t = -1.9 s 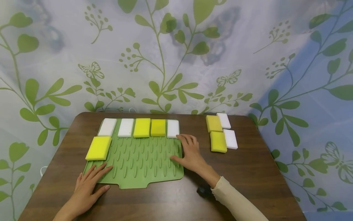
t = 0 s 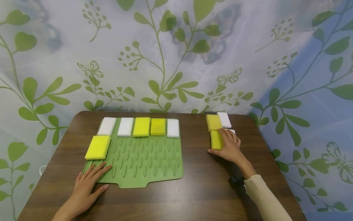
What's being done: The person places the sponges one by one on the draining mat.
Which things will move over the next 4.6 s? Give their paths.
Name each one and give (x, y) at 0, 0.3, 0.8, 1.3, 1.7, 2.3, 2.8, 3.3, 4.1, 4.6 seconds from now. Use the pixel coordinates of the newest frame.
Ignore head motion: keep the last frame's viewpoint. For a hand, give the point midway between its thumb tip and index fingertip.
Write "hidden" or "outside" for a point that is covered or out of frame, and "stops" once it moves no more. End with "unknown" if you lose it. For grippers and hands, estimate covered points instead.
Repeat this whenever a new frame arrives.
yellow sponge: (217, 141) (218, 140) (217, 140) (218, 141) (216, 140) (212, 141) (205, 142) (197, 142) (186, 142) (179, 144)
right hand: (216, 140) (220, 141) (220, 141) (220, 141) (219, 141) (214, 141) (208, 142) (200, 143) (189, 143) (181, 144)

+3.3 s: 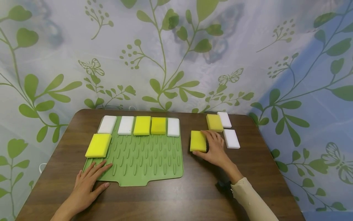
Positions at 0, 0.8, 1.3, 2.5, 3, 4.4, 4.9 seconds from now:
yellow sponge: (198, 141) (188, 141) (180, 143) (156, 143) (145, 144) (120, 145) (120, 145)
right hand: (200, 142) (189, 142) (181, 143) (157, 144) (146, 144) (122, 146) (121, 146)

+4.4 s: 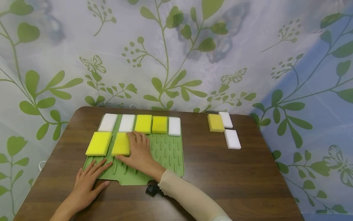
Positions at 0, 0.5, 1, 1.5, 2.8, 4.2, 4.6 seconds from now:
right hand: (123, 145) (122, 144) (122, 144) (123, 144) (147, 143) (199, 136) (209, 132)

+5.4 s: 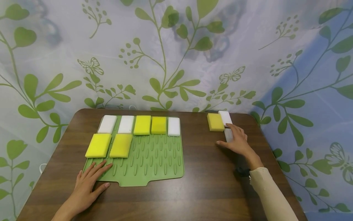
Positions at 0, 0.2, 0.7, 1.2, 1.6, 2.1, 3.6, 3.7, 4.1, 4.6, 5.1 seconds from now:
white sponge: (229, 136) (229, 136) (231, 137) (230, 139) (230, 139) (223, 140) (196, 144) (193, 144) (183, 145) (169, 146) (156, 147)
right hand: (225, 133) (227, 133) (230, 136) (233, 138) (231, 138) (225, 139) (196, 145) (193, 144) (183, 145) (169, 146) (157, 148)

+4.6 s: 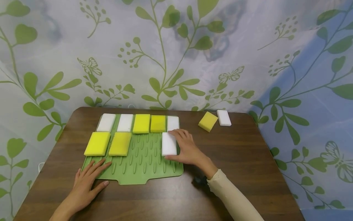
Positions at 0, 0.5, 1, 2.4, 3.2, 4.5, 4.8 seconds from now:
white sponge: (169, 144) (156, 146) (144, 148) (139, 147) stops
right hand: (169, 145) (156, 146) (144, 148) (139, 148) (139, 148) (157, 144) (168, 138)

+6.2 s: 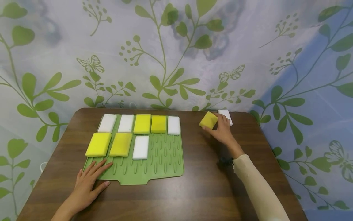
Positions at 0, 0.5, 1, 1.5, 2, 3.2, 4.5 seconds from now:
yellow sponge: (208, 121) (209, 120) (209, 121) (209, 121) (207, 122) (191, 129) (176, 139)
right hand: (212, 120) (214, 121) (214, 121) (215, 121) (212, 123) (196, 130) (181, 139)

